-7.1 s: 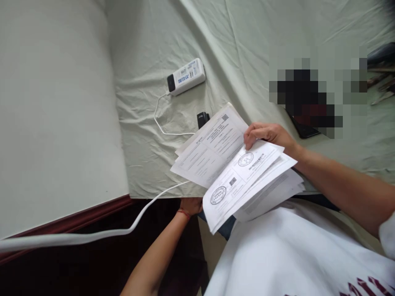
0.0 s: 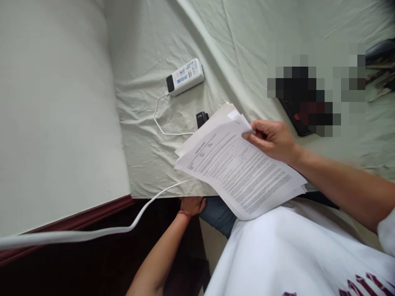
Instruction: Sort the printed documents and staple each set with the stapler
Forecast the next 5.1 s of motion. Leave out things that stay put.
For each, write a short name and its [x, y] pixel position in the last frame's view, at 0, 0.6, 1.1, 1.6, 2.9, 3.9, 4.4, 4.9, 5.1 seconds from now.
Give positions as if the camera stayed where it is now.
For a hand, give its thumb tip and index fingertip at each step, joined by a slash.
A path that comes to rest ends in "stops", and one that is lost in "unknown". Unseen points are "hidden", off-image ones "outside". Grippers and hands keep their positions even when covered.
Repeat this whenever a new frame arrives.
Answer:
stack of printed documents: [239, 164] [239, 164] [243, 166] [241, 172] [238, 166] [226, 173] [221, 169] [231, 171] [234, 169]
single printed sheet: [242, 166] [241, 164] [245, 167] [244, 172] [242, 163] [239, 161] [262, 142] [237, 159] [238, 167]
left hand: [203, 199]/[203, 199] [205, 196]/[205, 197] [213, 198]/[227, 192] [214, 198]/[222, 191] [208, 180]/[207, 177] [201, 182]/[207, 183] [201, 181]/[208, 185] [204, 180]/[209, 185] [203, 180]/[210, 188]
right hand: [244, 135]/[253, 140] [249, 131]/[246, 126] [251, 129]/[257, 132] [249, 132]/[256, 135] [256, 121]/[262, 127] [260, 116]/[264, 121] [272, 111]/[266, 107] [256, 119]/[263, 121] [249, 127]/[257, 131]

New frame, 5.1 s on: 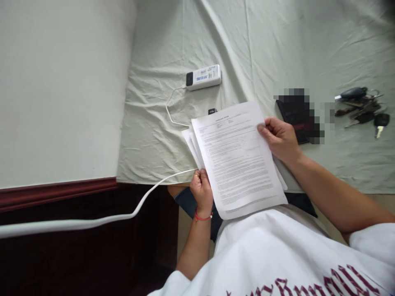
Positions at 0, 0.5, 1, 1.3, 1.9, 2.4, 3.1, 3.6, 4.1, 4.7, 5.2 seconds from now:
stack of printed documents: [233, 164] [235, 162] [242, 167] [242, 168] [243, 169] [240, 144] [253, 198] [241, 186] [259, 182] [242, 167] [245, 178]
single printed sheet: [239, 160] [238, 162] [245, 168] [244, 169] hidden hidden hidden hidden hidden hidden hidden
left hand: [203, 169]/[206, 179] [203, 170]/[206, 167] [231, 181]/[228, 175] [230, 184]/[225, 174] [228, 185]/[229, 176] [211, 177]/[216, 167] [207, 178]/[205, 162] [210, 176]/[208, 157] [221, 186]/[225, 183] [229, 184]/[225, 167] [233, 188]/[234, 174]
right hand: [256, 126]/[261, 132] [254, 131]/[256, 132] [253, 133]/[257, 114] [250, 134]/[256, 113] [257, 153]/[253, 146] [263, 160]/[261, 138] [256, 165]/[248, 150] [256, 168]/[239, 156] [258, 162]/[251, 156] [259, 169]/[254, 161] [260, 125]/[258, 96]

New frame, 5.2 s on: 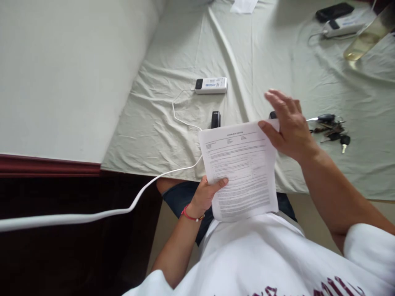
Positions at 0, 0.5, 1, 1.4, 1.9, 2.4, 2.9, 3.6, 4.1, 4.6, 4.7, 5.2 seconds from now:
stack of printed documents: [241, 171] [241, 178] [249, 181] [249, 182] [244, 183] [247, 177] [243, 176] [244, 181] [243, 177] [244, 176] stops
left hand: [229, 180]/[230, 170] [228, 178]/[229, 173] [236, 182]/[236, 175] [236, 182]/[237, 176] [212, 150]/[215, 152] unknown
right hand: [259, 125]/[259, 103] [239, 128]/[237, 132] [231, 133]/[233, 138] [222, 130]/[226, 134] [222, 137]/[227, 144] [219, 138]/[220, 142] [221, 132]/[222, 137] [221, 136]/[223, 142] [222, 134]/[223, 138] [218, 123]/[213, 119] [216, 129]/[209, 124] [227, 141]/[211, 134]

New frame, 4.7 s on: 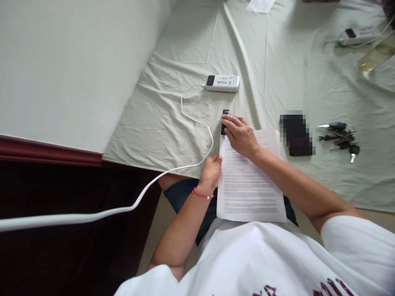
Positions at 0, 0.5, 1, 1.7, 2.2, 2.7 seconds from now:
stack of printed documents: [251, 177] [250, 174] [252, 177] [248, 179] [244, 173] [243, 149]
left hand: [226, 154]/[226, 160] [226, 154]/[225, 160] [235, 161]/[231, 167] [230, 177]/[230, 173] [222, 176]/[223, 170] [228, 174]/[229, 171]
right hand: [227, 127]/[219, 122] [236, 141]/[220, 132] [236, 141]/[221, 130] [277, 164]/[281, 148] [266, 172]/[262, 173] [262, 150]/[256, 154]

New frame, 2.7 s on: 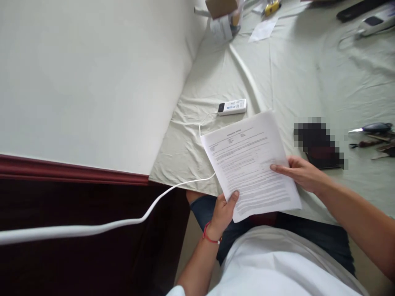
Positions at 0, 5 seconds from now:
left hand: [239, 192]/[243, 188] [230, 224]/[226, 219]
right hand: [270, 167]/[267, 171] [281, 156]/[273, 155]

